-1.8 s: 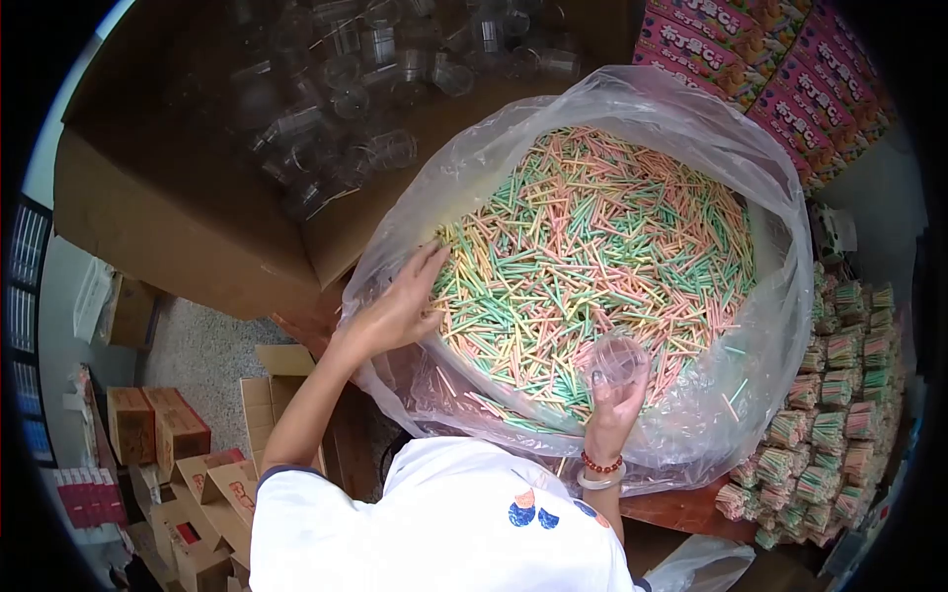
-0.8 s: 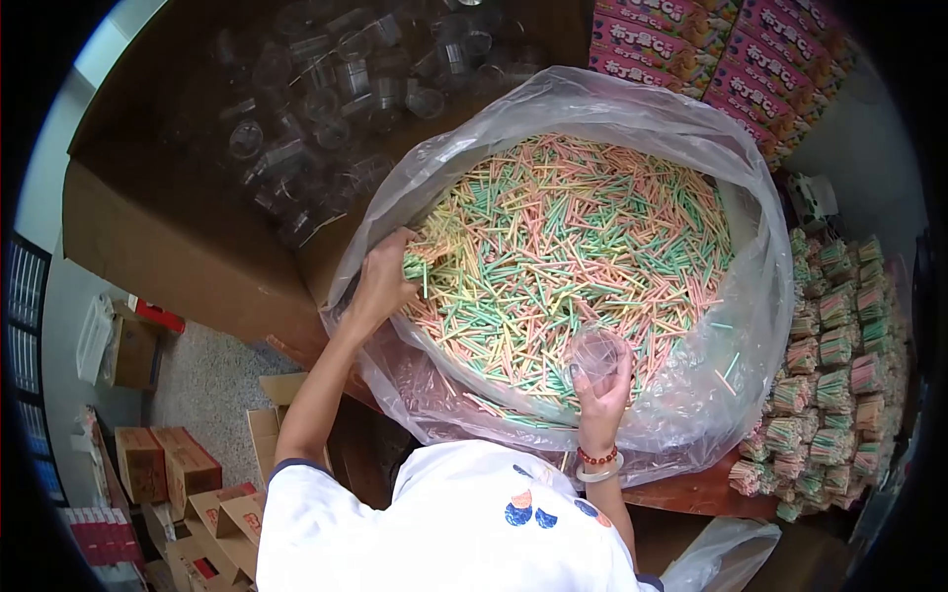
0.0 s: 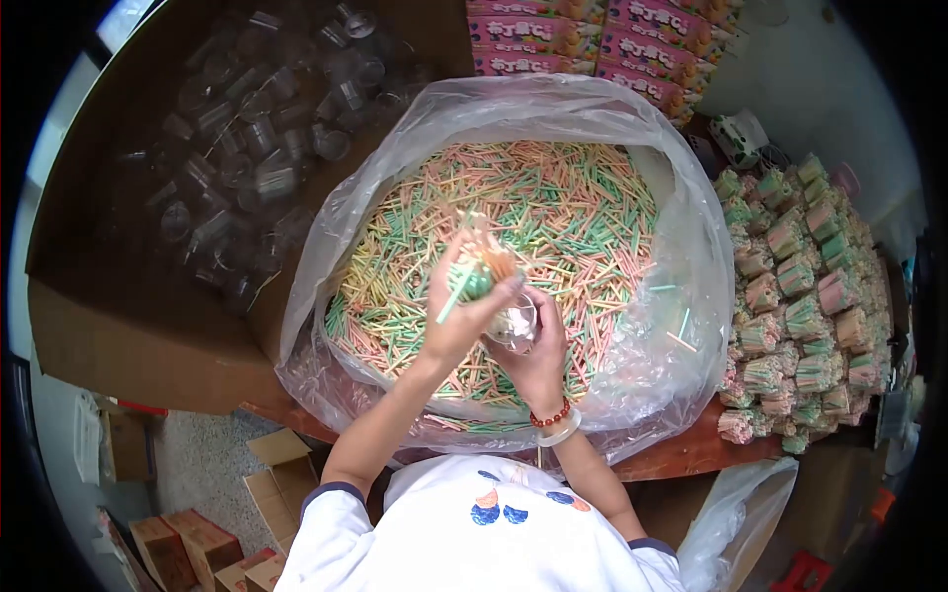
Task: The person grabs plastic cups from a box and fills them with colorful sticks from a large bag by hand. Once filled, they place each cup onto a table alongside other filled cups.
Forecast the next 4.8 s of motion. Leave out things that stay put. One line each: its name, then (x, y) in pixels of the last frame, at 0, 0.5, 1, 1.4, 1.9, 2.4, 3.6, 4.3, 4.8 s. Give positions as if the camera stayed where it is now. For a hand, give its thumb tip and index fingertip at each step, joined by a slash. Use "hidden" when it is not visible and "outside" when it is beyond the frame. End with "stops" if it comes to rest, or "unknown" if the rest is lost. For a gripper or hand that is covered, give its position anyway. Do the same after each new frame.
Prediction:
clear plastic cup: (511, 321) (514, 315) (529, 308) (536, 304) (544, 315) (539, 327) (546, 335) (815, 395) (855, 368)
bunch of colorful sticks: (481, 266) (501, 278) (522, 290) (536, 297) (544, 312) (539, 324) (546, 334) (817, 394) (859, 365)
left hand: (516, 285)/(499, 247) (533, 288)/(510, 250) (545, 282)/(528, 247) (557, 283)/(559, 260) (532, 329)/(542, 273) (528, 350)/(555, 309) (483, 320)/(493, 291) unknown
right hand: (490, 339)/(525, 293) (486, 332)/(528, 291) (493, 325)/(526, 266) (502, 311)/(554, 261) (519, 324)/(570, 272) (517, 351)/(578, 288) (517, 353)/(570, 298) (802, 396)/(842, 383) (851, 358)/(874, 368)

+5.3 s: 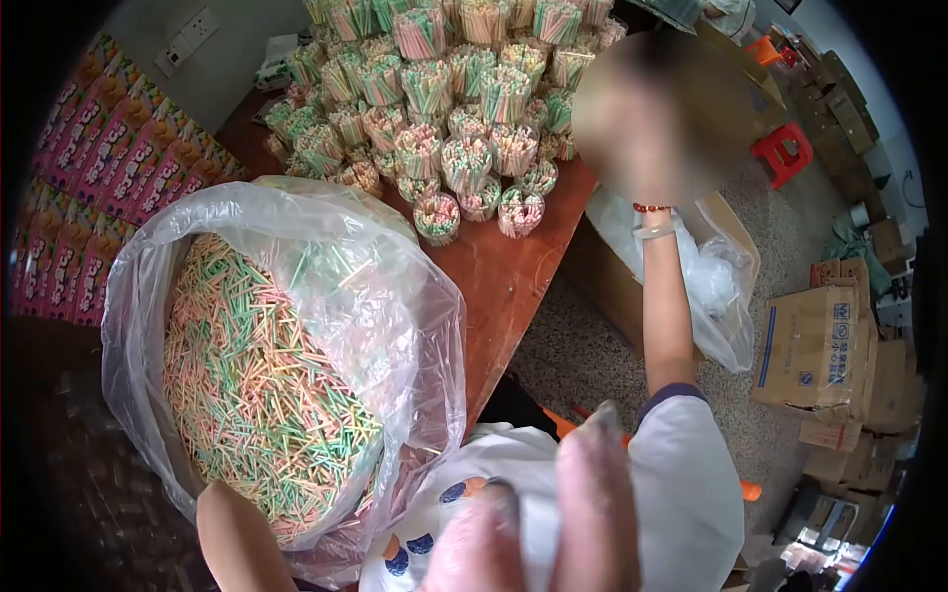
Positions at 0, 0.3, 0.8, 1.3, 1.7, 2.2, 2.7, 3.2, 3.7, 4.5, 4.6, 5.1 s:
clear plastic cup: (566, 118) (579, 161) hidden hidden hidden hidden hidden hidden hidden hidden hidden hidden
clear plastic cup: hidden hidden hidden hidden hidden (185, 526) (325, 305) (290, 376) (265, 406) (285, 389) (289, 389) (291, 383)
bunch of colorful sticks: (566, 114) (579, 158) hidden hidden hidden hidden hidden hidden hidden hidden hidden hidden
bunch of colorful sticks: hidden hidden hidden hidden hidden hidden hidden (238, 416) (200, 442) (279, 395) (283, 395) (287, 382)
left hand: (366, 409)/(367, 343) (282, 484)/(274, 424) (211, 571)/(193, 557) (195, 577)/(169, 572) (183, 562)/(167, 575) (210, 539)/(164, 528) (277, 447)/(220, 402) (250, 428)/(228, 404) (200, 429)/(207, 410) (277, 487)/(214, 437) (275, 474)/(224, 422) (269, 482)/(224, 428)
right hand: (588, 113)/(621, 82) (571, 172)/(597, 141) (562, 171)/(588, 142) (193, 454)/(166, 449) (203, 521)/(174, 516) (205, 507)/(150, 509) (308, 337)/(307, 283) (286, 372)/(276, 348) (278, 432)/(248, 382) (287, 431)/(260, 379) (297, 430)/(268, 379) (296, 412)/(269, 363)

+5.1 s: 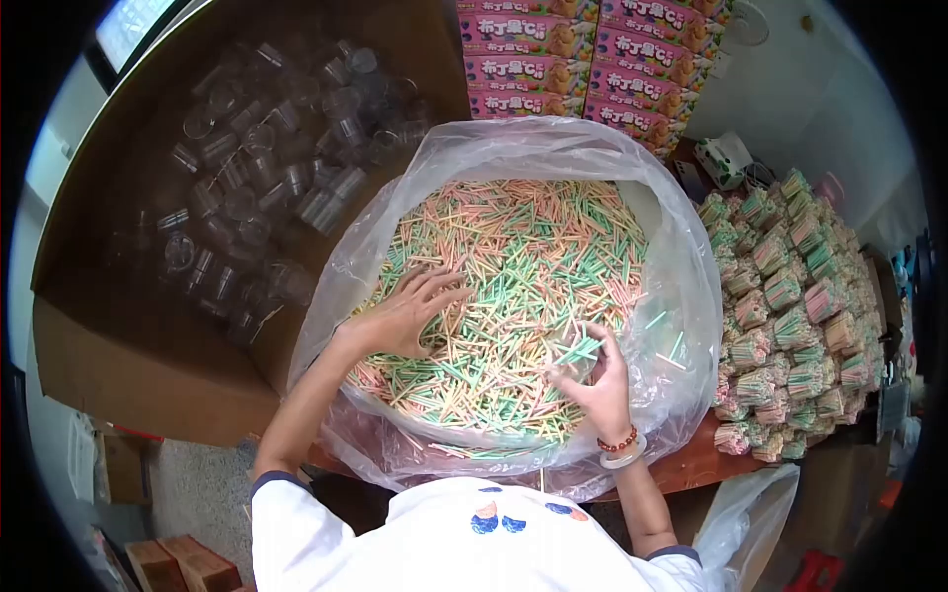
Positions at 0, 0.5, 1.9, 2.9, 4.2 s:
clear plastic cup: (579, 357) (573, 371) (532, 356) (550, 350) (580, 369)
bunch of colorful sticks: (578, 352) (575, 370) (529, 343) (550, 347) (580, 367)
left hand: (428, 352)/(474, 291) (436, 327)/(467, 265) (531, 347)/(530, 295) (474, 309)/(481, 298) (504, 383)/(554, 355)
right hand: (554, 372)/(584, 327) (547, 388)/(576, 343) (509, 377)/(541, 325) (528, 366)/(544, 328) (549, 384)/(590, 338)

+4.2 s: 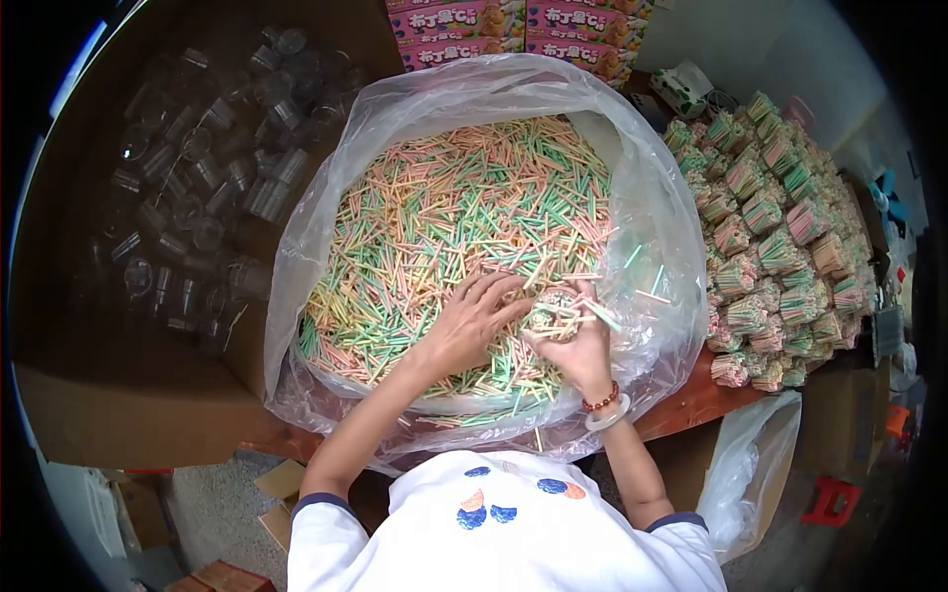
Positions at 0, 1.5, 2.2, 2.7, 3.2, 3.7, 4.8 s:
clear plastic cup: (557, 317) (509, 335) (510, 330) (507, 333) (512, 343) (524, 348) (756, 377)
bunch of colorful sticks: (557, 314) (507, 328) (507, 327) (507, 330) (509, 343) (523, 348) (757, 375)
left hand: (481, 343)/(528, 305) (519, 331)/(497, 258) (462, 299)/(457, 259) (443, 307)/(440, 281) (477, 330)/(477, 312) (492, 304)/(493, 282) (434, 290)/(436, 290)
right hand: (526, 337)/(562, 282) (485, 342)/(517, 292) (493, 357)/(526, 282) (488, 355)/(517, 293) (493, 365)/(523, 322) (501, 367)/(528, 321) (733, 381)/(764, 363)

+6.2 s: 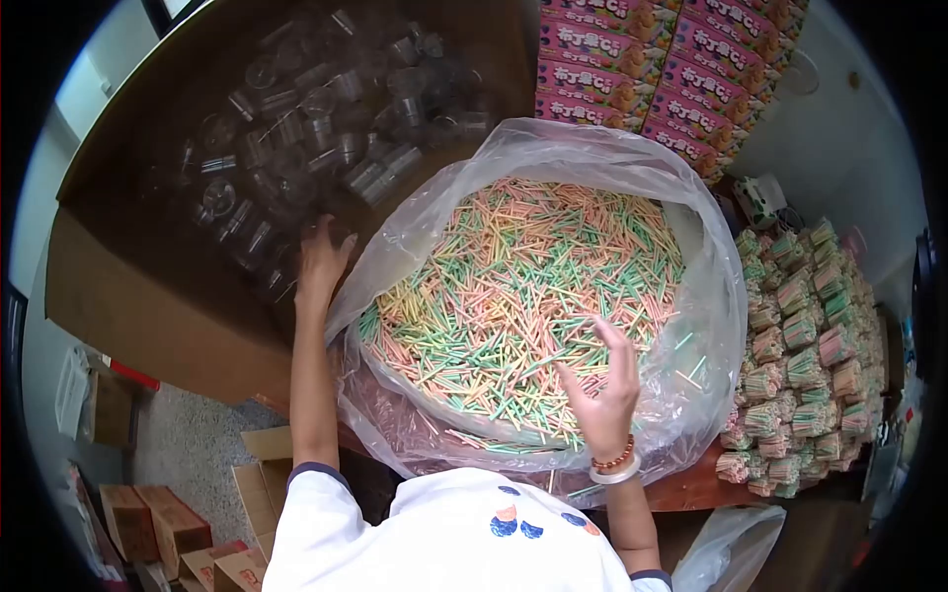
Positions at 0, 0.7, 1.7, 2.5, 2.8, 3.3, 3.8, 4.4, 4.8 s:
clear plastic cup: hidden (617, 352) (580, 362) (565, 344) (563, 349) (590, 335) (601, 342) (570, 338) (579, 348)
bunch of colorful sticks: hidden hidden (451, 288) (535, 300) (549, 307) (590, 321) (605, 338) (570, 339) (578, 342)
bunch of colorful sticks: hidden hidden hidden hidden hidden hidden hidden (522, 292) (576, 324)
left hand: (342, 238)/(324, 213) (375, 290)/(393, 234) (452, 301)/(456, 261) (570, 318)/(569, 285) (575, 324)/(566, 285) (504, 372)/(527, 294) (505, 359)/(529, 329) (539, 311)/(546, 293) (579, 317)/(584, 296)
right hand: (563, 369)/(602, 318) (580, 366)/(618, 325) (543, 375)/(581, 336) (528, 357)/(574, 315) (530, 353)/(577, 314) (564, 341)/(605, 309) (567, 354)/(600, 318) (539, 353)/(585, 319) (542, 355)/(577, 315)

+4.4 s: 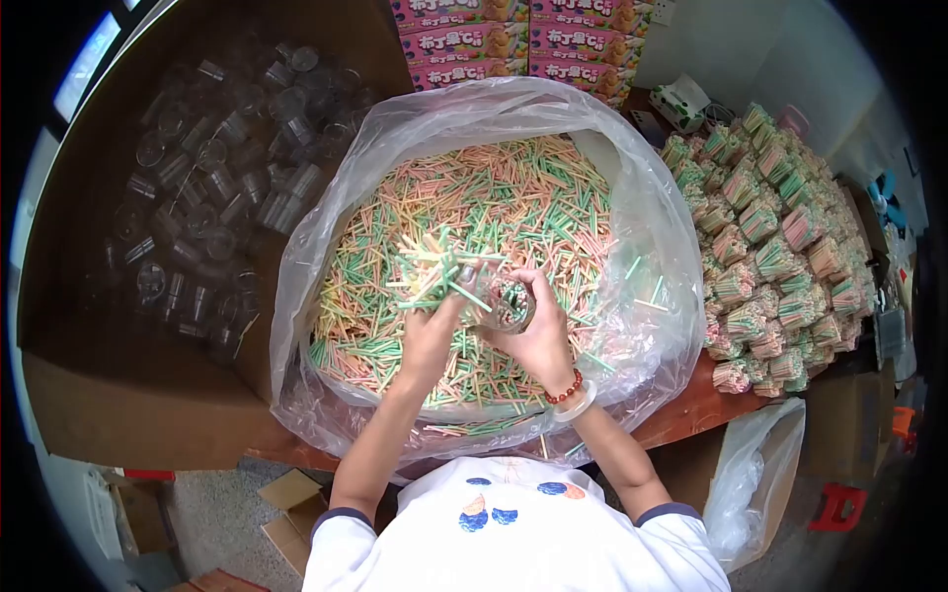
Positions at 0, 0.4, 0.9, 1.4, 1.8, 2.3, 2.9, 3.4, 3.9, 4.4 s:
clear plastic cup: (505, 302) (517, 310) (508, 314) (499, 320) (501, 326) (741, 366) (818, 338) hidden hidden hidden
clear plastic cup: hidden hidden hidden hidden hidden hidden hidden hidden (349, 224) (648, 309)
bunch of colorful sticks: (505, 303) (514, 304) (508, 312) (495, 317) (501, 325) (739, 365) (820, 335) hidden hidden hidden
bunch of colorful sticks: (438, 272) (495, 289) (505, 307) hidden hidden hidden hidden hidden hidden hidden
left hand: (461, 287)/(465, 265) (495, 281)/(496, 258) (504, 294)/(502, 246) (455, 298)/(460, 272) (455, 303)/(459, 289) (442, 305)/(452, 284) (347, 270)/(352, 256) (259, 244)/(236, 224) (353, 255)/(320, 209) (535, 262)/(569, 194)
right hand: (479, 327)/(514, 278) (481, 329)/(504, 277) (484, 343)/(507, 270) (476, 331)/(511, 278) (492, 349)/(512, 299) (719, 380)/(757, 355) (803, 340)/(831, 344) (770, 312)/(800, 304) (458, 330)/(488, 257) (615, 308)/(654, 284)

